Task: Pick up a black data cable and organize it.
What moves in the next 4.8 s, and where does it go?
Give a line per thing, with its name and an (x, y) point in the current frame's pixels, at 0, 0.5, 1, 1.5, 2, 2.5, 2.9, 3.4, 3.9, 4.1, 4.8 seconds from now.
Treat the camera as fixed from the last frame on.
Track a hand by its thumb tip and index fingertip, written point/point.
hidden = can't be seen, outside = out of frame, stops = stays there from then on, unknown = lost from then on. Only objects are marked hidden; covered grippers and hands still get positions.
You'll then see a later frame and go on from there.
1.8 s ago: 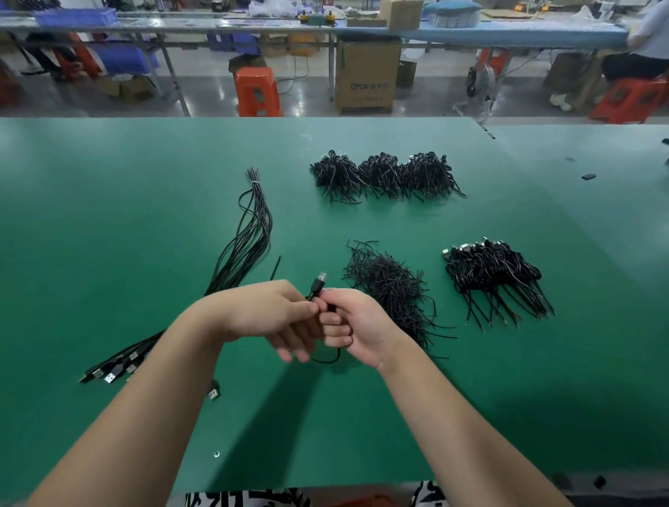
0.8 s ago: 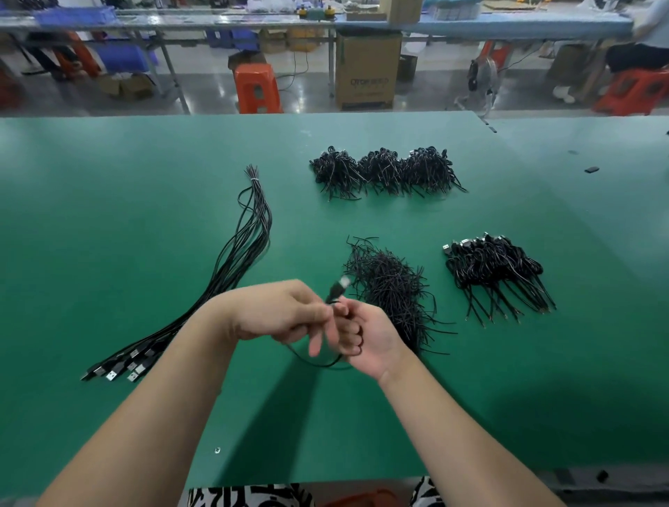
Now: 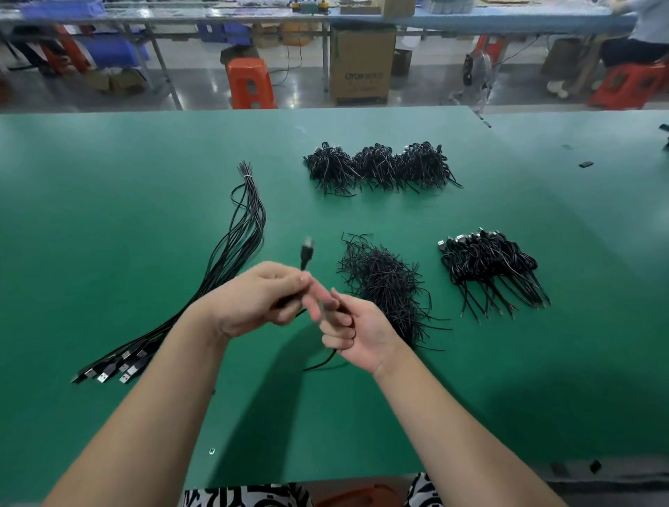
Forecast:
black USB data cable: (309, 300) (304, 296) (295, 302) (302, 314) (314, 312) (304, 310) (298, 311) (326, 309) (353, 302) (352, 302) (324, 310)
left hand: (312, 275)/(327, 299) (292, 267)/(311, 274) (292, 269)/(303, 282) (314, 288)/(318, 309) (304, 297)/(294, 326) (314, 310)/(303, 320) (306, 309)/(306, 318) (329, 305)/(330, 313) (346, 309)/(343, 300) (338, 305)/(339, 308) (312, 314)/(321, 316)
right hand: (328, 292)/(332, 305) (310, 295)/(311, 314) (293, 329)/(289, 310) (294, 331)/(305, 321) (305, 326)/(314, 317) (310, 320)/(309, 328) (304, 323)/(303, 336) (325, 315)/(329, 329) (350, 311)/(345, 327) (349, 310)/(346, 328) (326, 317)/(327, 332)

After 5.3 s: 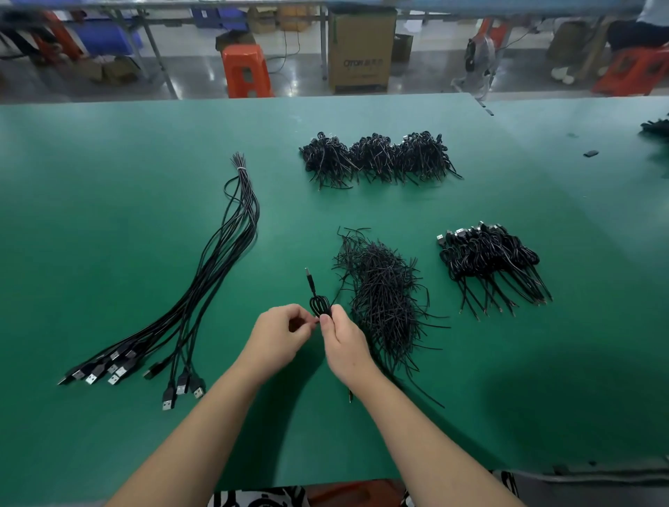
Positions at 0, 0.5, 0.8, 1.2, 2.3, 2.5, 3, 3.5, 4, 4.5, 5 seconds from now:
black USB data cable: (321, 309) (320, 326) (319, 327) (307, 336) (300, 340) (301, 341) (300, 342) (305, 326) (310, 321) (314, 301) (318, 310)
black twist tie: (319, 318) (321, 310) (321, 311) (309, 324) (302, 337) (301, 334) (301, 325) (301, 316) (306, 308) (302, 297) (311, 302)
left hand: (311, 322)/(314, 325) (301, 322)/(318, 322) (313, 315)/(318, 320) (306, 327)/(308, 331) (305, 307)/(286, 342) (302, 325)/(298, 337) (291, 336)/(293, 345) (292, 322)/(293, 320) (300, 304)/(300, 301) (297, 297)/(296, 305) (303, 303)/(302, 307)
right hand: (323, 314)/(332, 332) (319, 318)/(311, 334) (323, 320)/(321, 341) (309, 335)/(318, 347) (304, 352)/(316, 358) (303, 350)/(314, 355) (306, 355)/(314, 358) (304, 315)/(296, 330) (305, 307)/(297, 320) (309, 314)/(302, 289) (312, 293)/(309, 316)

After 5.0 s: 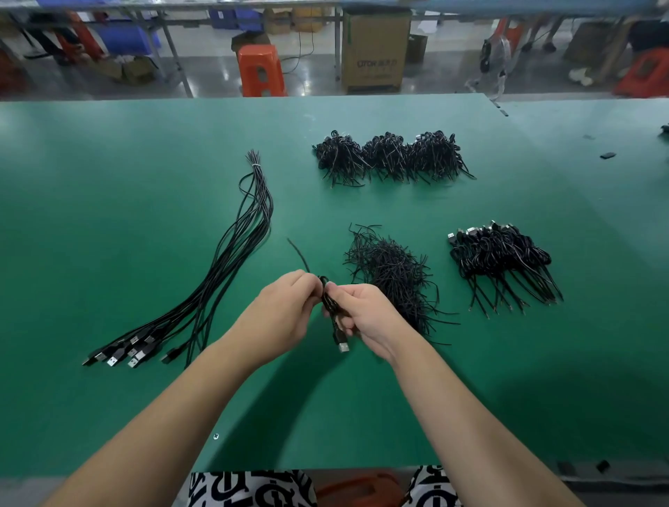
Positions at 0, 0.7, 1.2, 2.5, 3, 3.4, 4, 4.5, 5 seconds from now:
black USB data cable: (329, 301) (319, 298) (321, 302) (322, 288) (324, 308) (330, 308) (329, 318) (349, 285) (488, 228)
left hand: (315, 294)/(315, 297) (304, 292)/(307, 296) (299, 292)/(303, 293) (304, 288)/(307, 292) (302, 304)/(310, 302) (320, 299)/(317, 301) (332, 308)/(331, 303) (309, 266)/(312, 269) (279, 293)/(272, 282)
right hand: (324, 285)/(321, 307) (322, 299)/(310, 284) (320, 287)/(319, 286) (321, 294)/(314, 292) (331, 280)/(314, 310) (327, 296)/(324, 316) (323, 314)/(322, 321) (347, 286)/(348, 292) (480, 222)/(507, 233)

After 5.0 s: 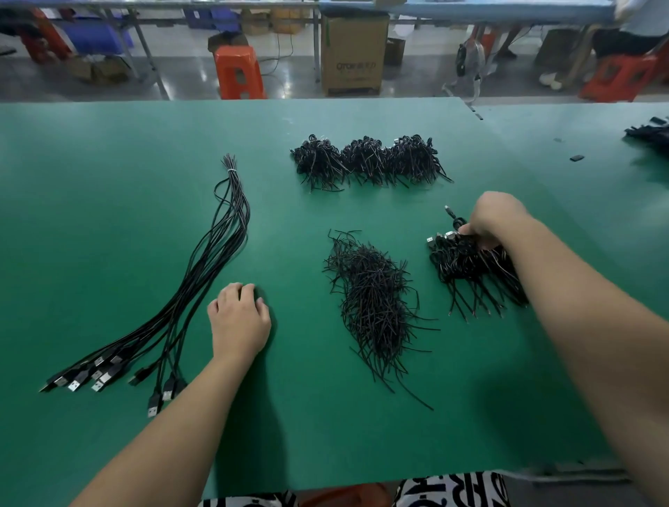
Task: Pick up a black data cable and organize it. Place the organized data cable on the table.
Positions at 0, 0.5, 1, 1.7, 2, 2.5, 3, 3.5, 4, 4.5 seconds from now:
black USB data cable: (465, 232) (479, 252) hidden hidden hidden hidden hidden hidden hidden hidden
black USB data cable: hidden hidden hidden hidden (194, 304) (243, 290) (272, 290) (270, 297) (275, 286) (286, 288)
left hand: (257, 304)/(249, 292) (257, 305)/(250, 294) (257, 304)/(251, 293) (218, 306)/(211, 297) (180, 319)/(185, 320) (235, 291)/(235, 293) (271, 292)/(272, 292) (268, 289)/(266, 284) (268, 281)/(282, 286) (278, 300)/(266, 321)
right hand: (457, 227)/(483, 238) (465, 249)/(488, 240) (352, 240)/(347, 245) (296, 315)/(292, 317) (296, 316)/(291, 319) (288, 318)/(288, 308) (264, 335)/(282, 303) (275, 327)/(281, 320) (293, 289)/(292, 285) (419, 152)/(386, 165)

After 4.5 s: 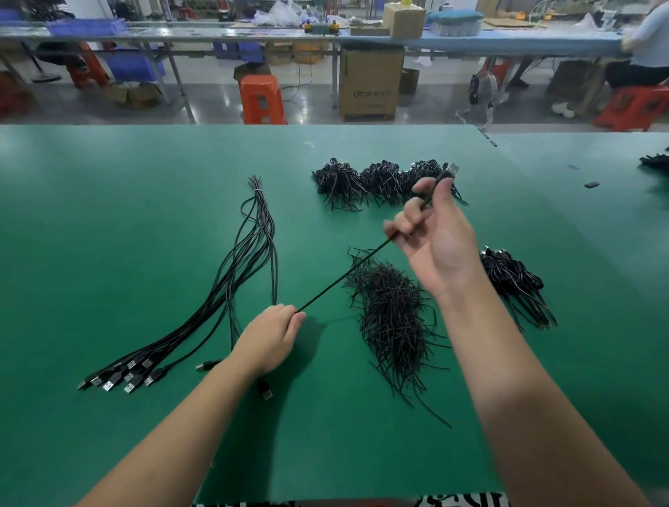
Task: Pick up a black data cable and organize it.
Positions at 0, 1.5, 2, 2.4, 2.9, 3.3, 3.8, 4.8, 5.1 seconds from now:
black USB data cable: (314, 300) (340, 358) (338, 312) (305, 320) (324, 312) (270, 294) (303, 279) (311, 314) (311, 320)
left hand: (302, 312)/(290, 332) (296, 250)/(332, 255) (312, 306)/(316, 331) (272, 255)/(303, 257) (301, 323)/(305, 341) (240, 236)/(260, 233) (295, 271)/(306, 272) (317, 278)/(329, 297) (324, 290)/(334, 313)
right hand: (442, 179)/(411, 190) (313, 302)/(318, 326) (334, 296)/(336, 309) (308, 324)/(314, 342) (330, 307)/(334, 323) (318, 327)/(324, 342) (321, 294)/(322, 312) (301, 336)/(302, 324) (302, 340)/(311, 326)

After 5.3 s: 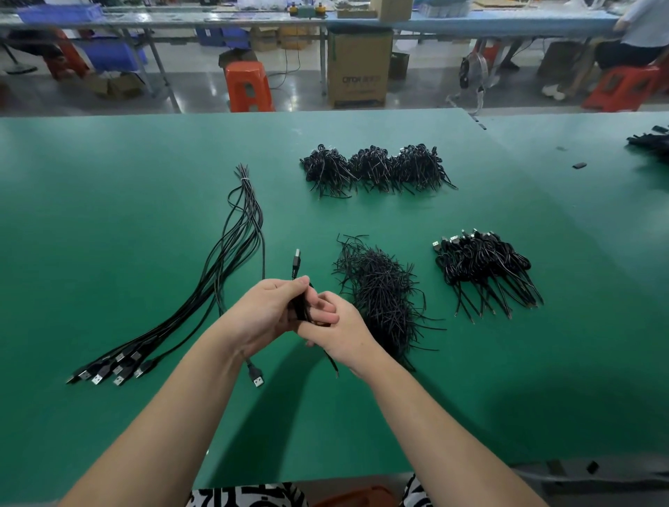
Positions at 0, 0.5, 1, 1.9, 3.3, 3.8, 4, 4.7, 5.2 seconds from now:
black USB data cable: (301, 307) (310, 313) (306, 317) (300, 327) (309, 308) (308, 307) (309, 308) (307, 327) (297, 330)
black twist tie: hidden hidden hidden hidden (307, 237) (315, 309) (307, 314) stops
left hand: (311, 280)/(318, 304) (309, 288)/(288, 317) (307, 297)/(302, 306) (306, 270)/(298, 254) (291, 241)/(295, 243) (301, 312)/(308, 314) (300, 313)/(304, 319) (287, 322)/(301, 327) (297, 316)/(299, 322)
right hand: (295, 328)/(311, 320) (308, 319)/(315, 321) (293, 322)/(297, 312) (295, 329)/(303, 342) (309, 314)/(315, 335) (309, 315)/(308, 332) (310, 314)/(308, 325) (300, 317)/(301, 335) (298, 324)/(306, 345)

